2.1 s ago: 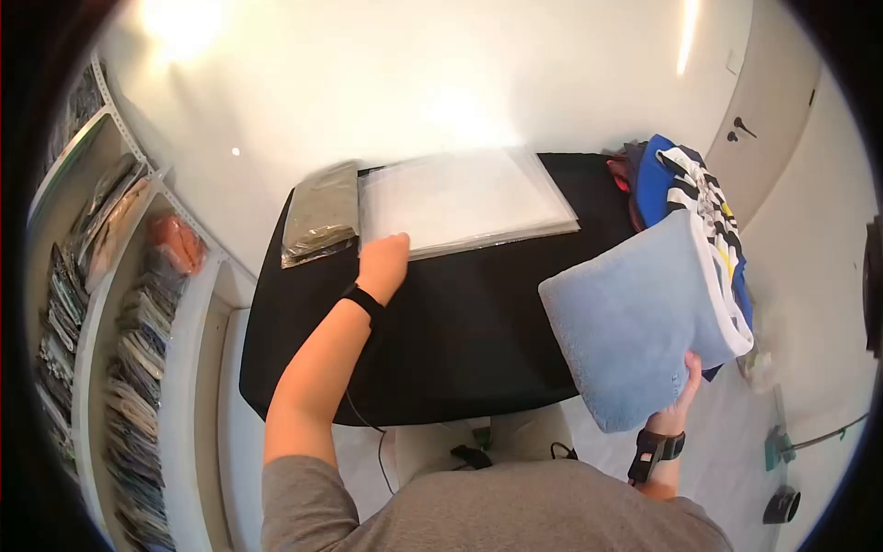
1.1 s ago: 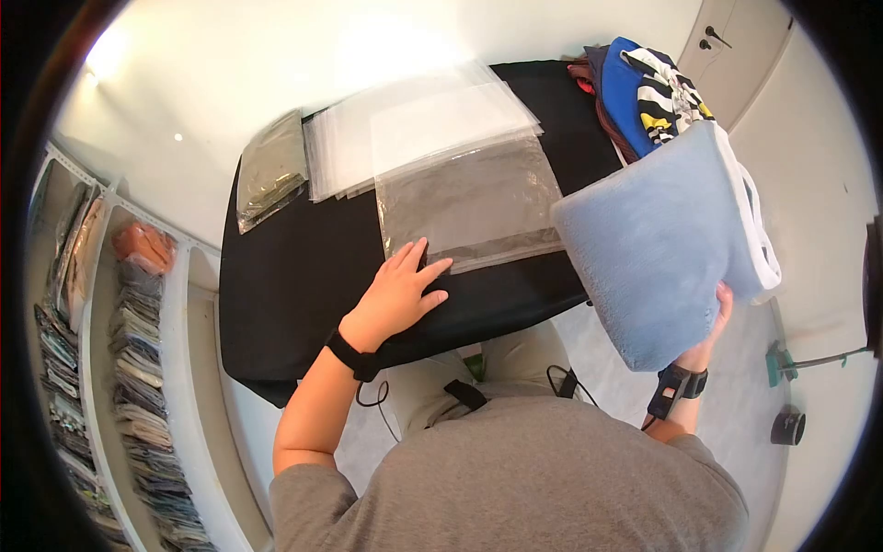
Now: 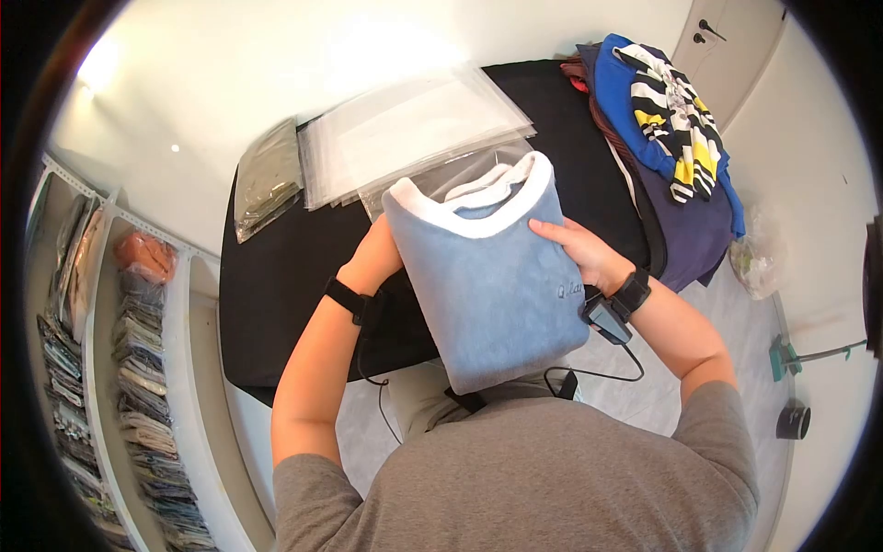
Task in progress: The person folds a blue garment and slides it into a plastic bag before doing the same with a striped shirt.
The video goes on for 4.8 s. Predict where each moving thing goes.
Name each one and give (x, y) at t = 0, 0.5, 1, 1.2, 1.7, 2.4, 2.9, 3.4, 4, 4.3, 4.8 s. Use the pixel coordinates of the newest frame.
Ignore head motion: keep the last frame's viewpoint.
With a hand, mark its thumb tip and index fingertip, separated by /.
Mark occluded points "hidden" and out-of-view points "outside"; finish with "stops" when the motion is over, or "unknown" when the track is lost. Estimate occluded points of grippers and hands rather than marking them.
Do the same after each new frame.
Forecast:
light blue fleece top with white collar: (490, 273) (481, 278) (482, 287) (506, 311) (479, 202) (465, 235) (469, 228) (540, 223) (543, 220) (554, 222) (550, 225)
clear plastic bag: (448, 159) (443, 157) (427, 163) stops
left hand: (426, 230)/(430, 214) (413, 220)/(419, 187) (407, 300)/(413, 325) (453, 323)/(439, 343) (374, 178)/(408, 140) (364, 242)/(397, 242) (410, 230)/(421, 231) (415, 226)/(423, 222) (408, 227)/(421, 224) (408, 220)/(424, 221) (423, 241)/(421, 224)
right hand: (532, 223)/(516, 220) (517, 237)/(502, 228) (543, 267)/(518, 251) (567, 303)/(535, 267) (507, 270)/(473, 226) (415, 293)/(408, 230) (544, 158)/(514, 155) (689, 187)/(672, 169) (462, 248)/(455, 220) (491, 185)/(489, 184) (688, 185)/(680, 178)

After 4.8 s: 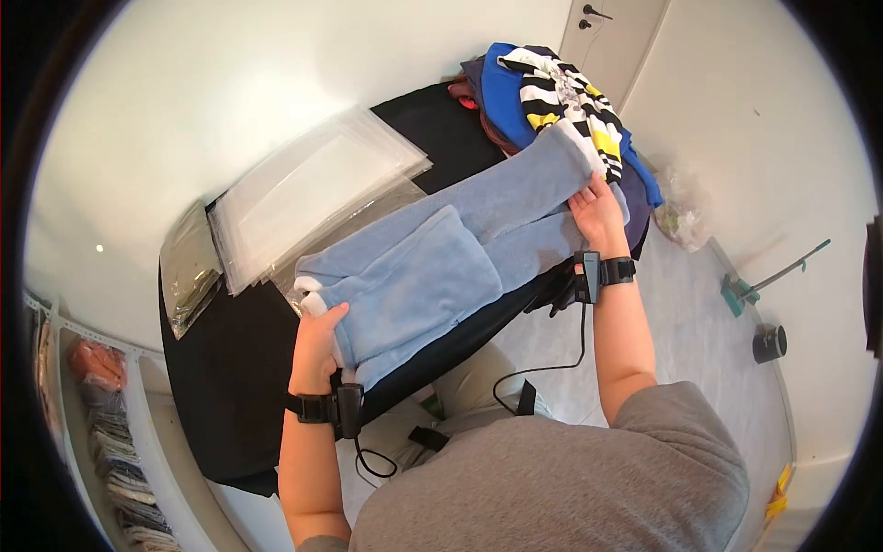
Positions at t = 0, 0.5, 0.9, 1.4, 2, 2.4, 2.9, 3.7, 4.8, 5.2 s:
light blue fleece top with white collar: (462, 255) (401, 272) (389, 298) (375, 306) (370, 310) (366, 315) (388, 294) (396, 292) (351, 317) (338, 321)
left hand: (344, 304)/(339, 286) (250, 322)/(255, 301) (250, 367)/(217, 337) (397, 351)/(376, 304) (267, 375)/(236, 370) (240, 374)/(233, 377) (461, 328)/(448, 280) (386, 377)/(374, 326) (480, 338)/(444, 272) (458, 395)/(448, 353)
right hand: (592, 175)/(583, 171) (540, 187)/(536, 186) (534, 216)/(544, 189) (486, 244)/(488, 212) (367, 382)/(346, 367) (369, 381)/(344, 365) (544, 230)/(511, 230) (527, 215)/(549, 209) (395, 244)/(401, 202) (363, 299)/(370, 256)

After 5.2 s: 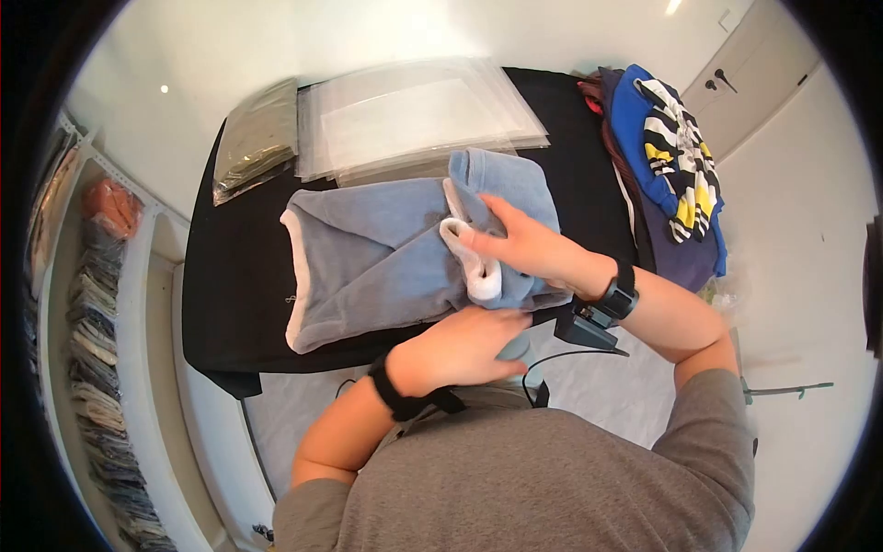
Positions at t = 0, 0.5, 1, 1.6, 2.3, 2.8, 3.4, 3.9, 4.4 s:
light blue fleece top with white collar: (428, 251) (435, 250) (436, 247) (436, 253) (388, 240) (324, 246) (329, 255) (329, 250) (402, 210)
left hand: (520, 371)/(524, 327) (466, 262)/(457, 258) (443, 236)/(451, 223) (475, 285)/(474, 243) (382, 258)/(398, 232) (274, 283)/(305, 258) (280, 257)/(299, 260) (303, 275)/(321, 241) (406, 274)/(400, 250)
right hand: (468, 240)/(480, 202) (491, 283)/(504, 239) (478, 305)/(475, 268) (555, 252)/(546, 249) (459, 250)/(456, 205) (327, 305)/(314, 251) (328, 308)/(306, 284) (364, 314)/(328, 294) (477, 240)/(465, 223)

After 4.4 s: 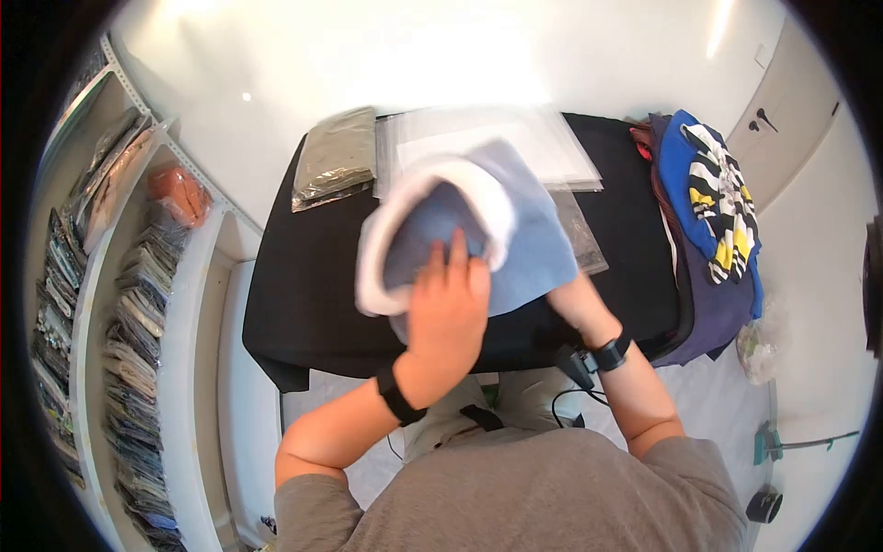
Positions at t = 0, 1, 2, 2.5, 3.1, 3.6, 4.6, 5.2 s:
light blue fleece top with white collar: (472, 235) (491, 264) (495, 253) (500, 258) (513, 260) (512, 264) (694, 284) (608, 306)
clear plastic bag: (559, 200) (559, 200) (559, 200) (559, 200) (559, 200) (559, 200) (508, 215) (503, 212)
left hand: (471, 287)/(469, 265) (423, 246)/(421, 229) (439, 274)/(448, 250) (449, 316)/(471, 297) (507, 308)/(518, 267) (502, 328)/(528, 276) (478, 272)/(494, 261) (483, 278)/(490, 249)
right hand: (533, 268)/(524, 252) (505, 340)/(490, 326) (426, 289)/(432, 275) (586, 245)/(572, 251) (589, 269)/(572, 266) (556, 291)/(536, 288) (723, 303)/(709, 289) (644, 307)/(630, 303)

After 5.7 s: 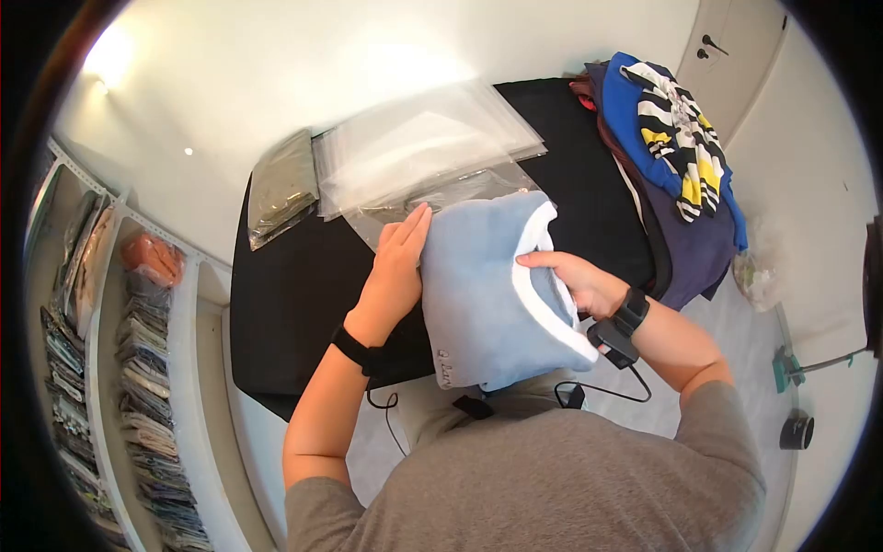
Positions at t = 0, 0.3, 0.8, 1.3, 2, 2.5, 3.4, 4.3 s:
light blue fleece top with white collar: (499, 290) (494, 293) (484, 296) (475, 289) (477, 273) (492, 280) (574, 284) (501, 252)
clear plastic bag: (430, 186) (420, 189) (407, 176) (387, 168) (423, 159) (435, 157) (421, 217) (401, 205)
left hand: (410, 255)/(429, 212) (400, 257)/(423, 211) (392, 231)/(420, 177) (372, 260)/(411, 208) (363, 249)/(359, 209) (405, 233)/(377, 226) (426, 312)/(441, 286) (414, 291)/(421, 243)
right hand: (519, 263)/(504, 272) (510, 261)/(497, 270) (489, 268)/(483, 272) (477, 256)/(474, 271) (503, 239)/(488, 253) (519, 249)/(504, 260) (614, 265)/(594, 265) (534, 230)/(520, 232)

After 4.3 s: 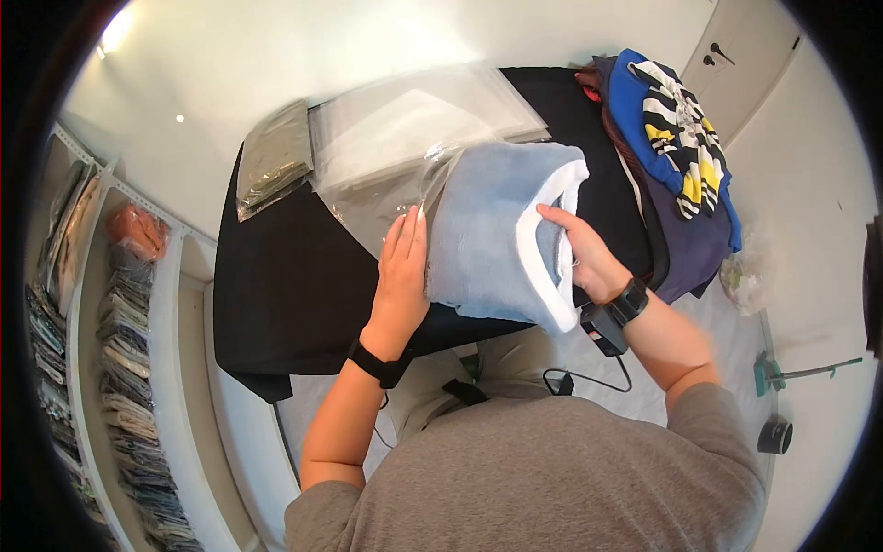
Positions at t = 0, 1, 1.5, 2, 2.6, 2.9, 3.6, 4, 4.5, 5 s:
light blue fleece top with white collar: (504, 232) (495, 223) (471, 226) (474, 225) (465, 239) (462, 245) (458, 226) (449, 227) (418, 216) (393, 233)
clear plastic bag: (403, 177) (390, 181) (373, 193) (363, 155) (377, 160) (403, 158) (372, 193) (365, 202) (335, 200) (331, 199)
left hand: (411, 267)/(423, 217) (398, 267)/(381, 256) (419, 298)/(407, 315) (444, 165)/(433, 160) (467, 157)/(464, 153) (493, 168)/(490, 166) (408, 290)/(413, 299) (417, 290)/(422, 310) (405, 309)/(408, 325) (469, 362)/(462, 340)
right hand: (540, 211)/(523, 213) (529, 208)/(513, 209) (504, 220)/(490, 221) (500, 180)/(490, 142) (487, 214)/(478, 178) (482, 215)/(479, 184) (487, 305)/(445, 249) (490, 272)/(431, 257) (453, 250)/(409, 251) (431, 253)/(390, 228)

